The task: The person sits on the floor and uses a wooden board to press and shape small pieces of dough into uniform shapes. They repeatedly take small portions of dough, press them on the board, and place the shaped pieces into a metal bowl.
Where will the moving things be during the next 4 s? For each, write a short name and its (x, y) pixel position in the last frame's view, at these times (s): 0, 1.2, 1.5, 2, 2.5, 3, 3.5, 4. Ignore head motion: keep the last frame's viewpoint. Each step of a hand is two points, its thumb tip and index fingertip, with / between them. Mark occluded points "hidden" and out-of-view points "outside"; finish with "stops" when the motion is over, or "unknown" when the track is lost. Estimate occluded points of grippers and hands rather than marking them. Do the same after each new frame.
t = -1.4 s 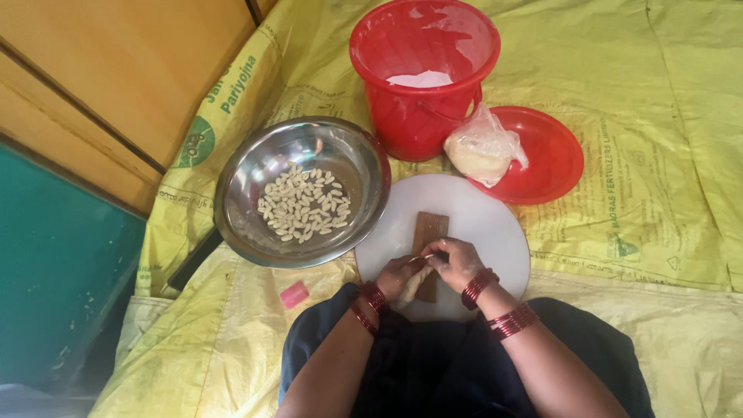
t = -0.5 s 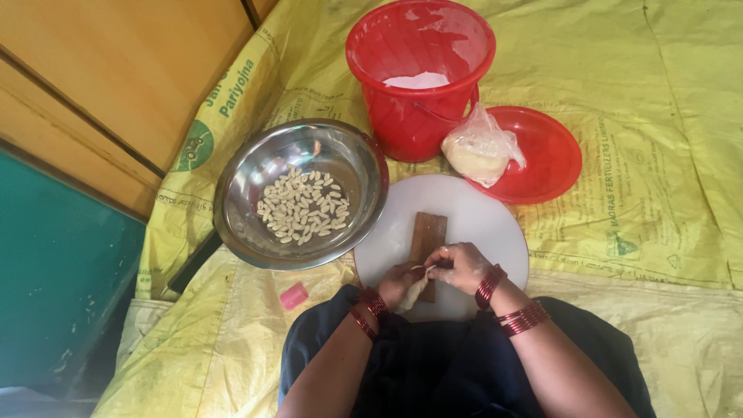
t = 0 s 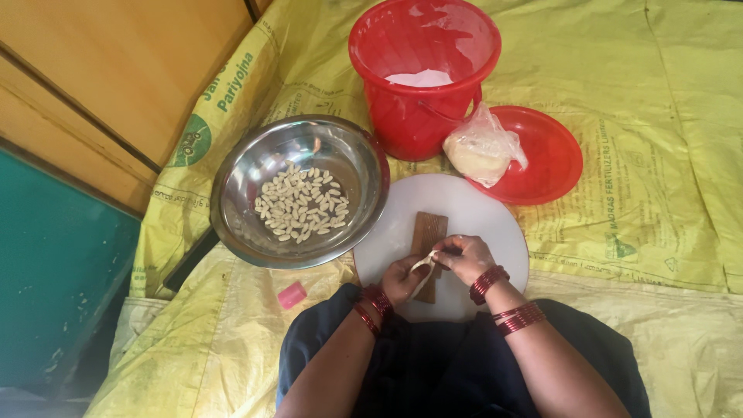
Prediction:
elongated lump of dough: (423, 276) (411, 264) (408, 261) (408, 266) (412, 267) (412, 266) (418, 275) (426, 274)
small dough piece: hidden (460, 238) (461, 236) (486, 220) (477, 235) (470, 247) hidden hidden
left hand: (426, 269)/(430, 269) (412, 254)/(415, 256) (416, 264)/(418, 256) (421, 269)/(416, 260) (421, 279)/(418, 261) (424, 275)/(418, 258) (425, 281)/(421, 242) (435, 288)/(436, 278)
right hand: (435, 256)/(437, 252) (465, 236)/(463, 235) (467, 234)/(460, 229) (491, 217)/(481, 214) (475, 247)/(471, 242) (474, 241)/(473, 239) (427, 273)/(420, 261) (439, 262)/(441, 255)

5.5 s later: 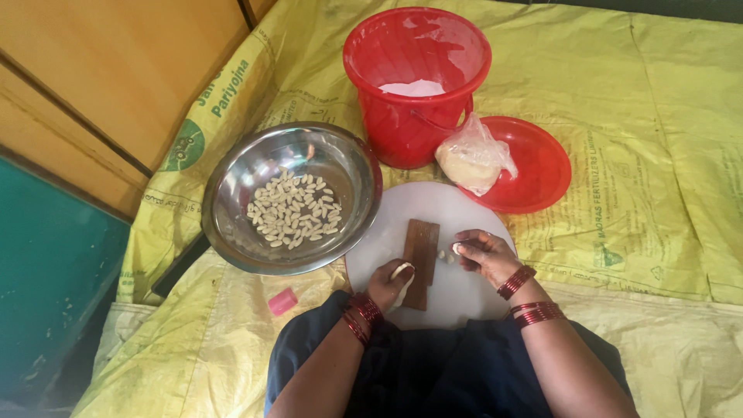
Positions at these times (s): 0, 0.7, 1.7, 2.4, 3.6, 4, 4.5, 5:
small dough piece: (457, 247) (456, 246) hidden hidden (454, 269) stops
small dough piece: hidden hidden hidden hidden (450, 247) (459, 243) (473, 254) (462, 253)
left hand: (411, 269)/(414, 271) (409, 267)/(409, 268) (420, 287)/(407, 248) (421, 275)/(422, 276) (418, 275)/(419, 280) (413, 272)/(414, 273) (410, 274)/(414, 272) (417, 276)/(415, 269)
right hand: (462, 249)/(459, 242) (464, 248)/(458, 243) (427, 278)/(419, 263) (429, 267)/(423, 264) (457, 246)/(453, 243) (463, 238)/(456, 238) (467, 258)/(475, 246) (458, 254)/(459, 244)

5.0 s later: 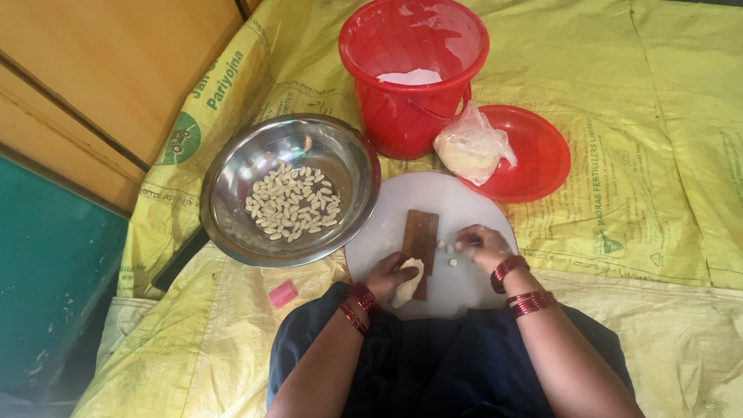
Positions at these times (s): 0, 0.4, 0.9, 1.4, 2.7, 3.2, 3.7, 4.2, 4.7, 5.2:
right hand: (456, 247)/(457, 237) (419, 279)/(415, 261) (424, 258)/(422, 252) (420, 274)/(417, 262) (471, 224)/(474, 233) (470, 226)/(471, 229) (413, 273)/(414, 264) (426, 257)/(425, 252) (424, 273)/(415, 261) (427, 257)/(425, 253)

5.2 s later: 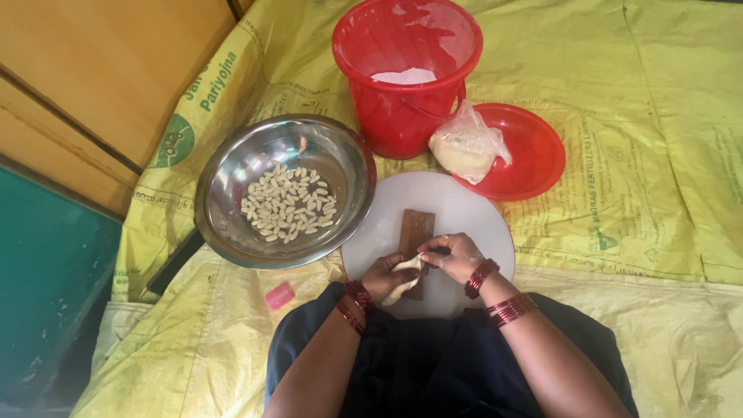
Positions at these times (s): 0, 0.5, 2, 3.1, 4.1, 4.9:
right hand: (424, 258)/(422, 253) (453, 238)/(453, 237) (418, 271)/(415, 265) (422, 256)/(420, 252) (465, 233)/(458, 230) (481, 230)/(475, 228)

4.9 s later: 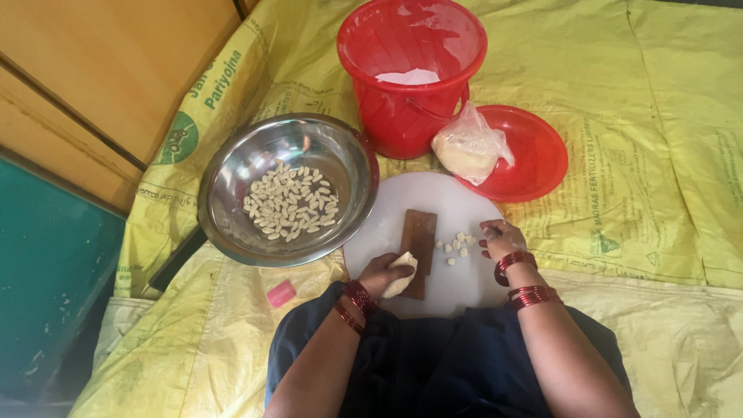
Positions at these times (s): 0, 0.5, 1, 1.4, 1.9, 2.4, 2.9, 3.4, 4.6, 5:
elongated lump of dough: (401, 275) (399, 287) (402, 279) (401, 283) (401, 280) (402, 280) (400, 278) (401, 281) (402, 290) (405, 286)
small dough piece: hidden hidden hidden hidden hidden (481, 228) (484, 246) hidden hidden hidden
right hand: (484, 229)/(479, 226) (415, 281)/(408, 261) (424, 260)/(413, 250) (419, 272)/(419, 258) (423, 251)/(424, 245) (482, 224)/(484, 221) (489, 244)/(485, 241) (435, 261)/(432, 248) (419, 272)/(419, 263) (419, 263)/(420, 256)

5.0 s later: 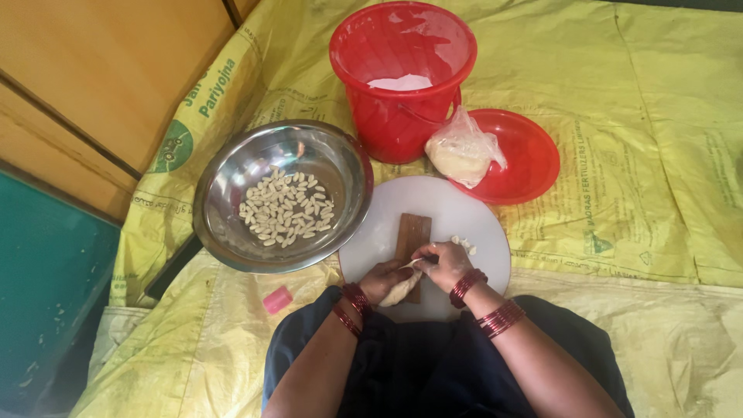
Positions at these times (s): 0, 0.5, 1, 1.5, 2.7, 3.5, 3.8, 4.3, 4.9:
small dough piece: hidden (452, 242) (489, 247) hidden hidden hidden hidden hidden hidden
small dough piece: hidden hidden hidden hidden hidden hidden hidden (435, 245) (416, 262)
left hand: (409, 270)/(416, 270) (409, 265)/(417, 282) (410, 274)/(415, 287) (408, 276)/(410, 271) (403, 268)/(415, 269) (404, 263)/(409, 273) (407, 267)/(412, 270) (407, 266)/(414, 277) (408, 266)/(413, 268)
right hand: (414, 264)/(416, 258) (458, 237)/(455, 237) (489, 245)/(488, 242) (471, 262)/(472, 255) (418, 264)/(415, 256) (411, 269)/(408, 260) (416, 259)/(413, 255) (442, 242)/(437, 239) (412, 269)/(404, 256)

